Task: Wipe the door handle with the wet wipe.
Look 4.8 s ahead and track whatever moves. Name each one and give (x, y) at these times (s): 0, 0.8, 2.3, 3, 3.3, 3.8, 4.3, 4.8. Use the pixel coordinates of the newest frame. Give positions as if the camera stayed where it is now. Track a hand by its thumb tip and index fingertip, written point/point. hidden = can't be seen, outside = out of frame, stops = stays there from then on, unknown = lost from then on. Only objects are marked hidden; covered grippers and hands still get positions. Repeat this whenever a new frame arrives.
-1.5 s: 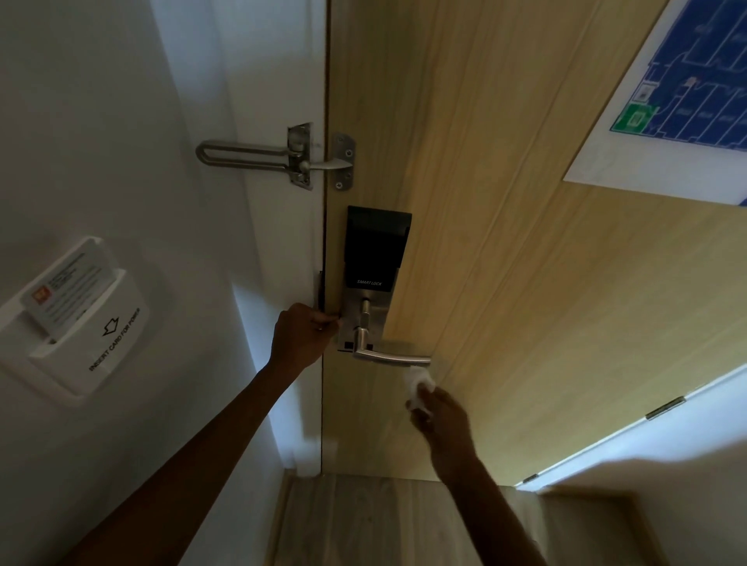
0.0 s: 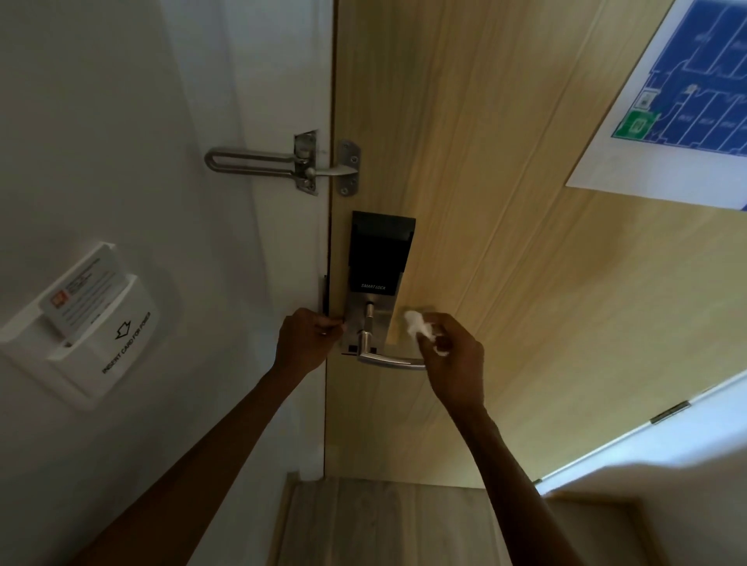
crumpled white wet wipe: (418, 326) (415, 351) (415, 385) (429, 378) (448, 363) (449, 374) (391, 357) (456, 363)
right hand: (413, 334)/(413, 322) (421, 354)/(408, 345) (420, 385)/(411, 381) (434, 376)/(424, 366) (453, 369)/(444, 357) (451, 361)/(453, 351) (390, 348)/(385, 352) (455, 362)/(450, 362)

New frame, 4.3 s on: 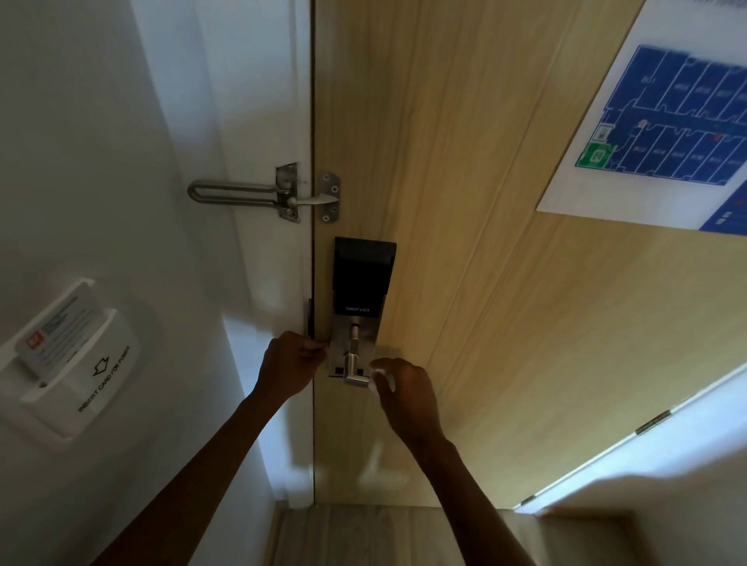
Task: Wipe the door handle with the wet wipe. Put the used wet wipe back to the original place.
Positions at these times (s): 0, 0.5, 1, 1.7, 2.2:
crumpled white wet wipe: (377, 378) (441, 382) (497, 424) outside outside
left hand: (325, 348)/(324, 345) (325, 358)/(328, 354) (402, 457)/(393, 450) outside outside
right hand: (376, 369)/(371, 374) (441, 381)/(436, 381) (497, 413)/(487, 409) outside outside

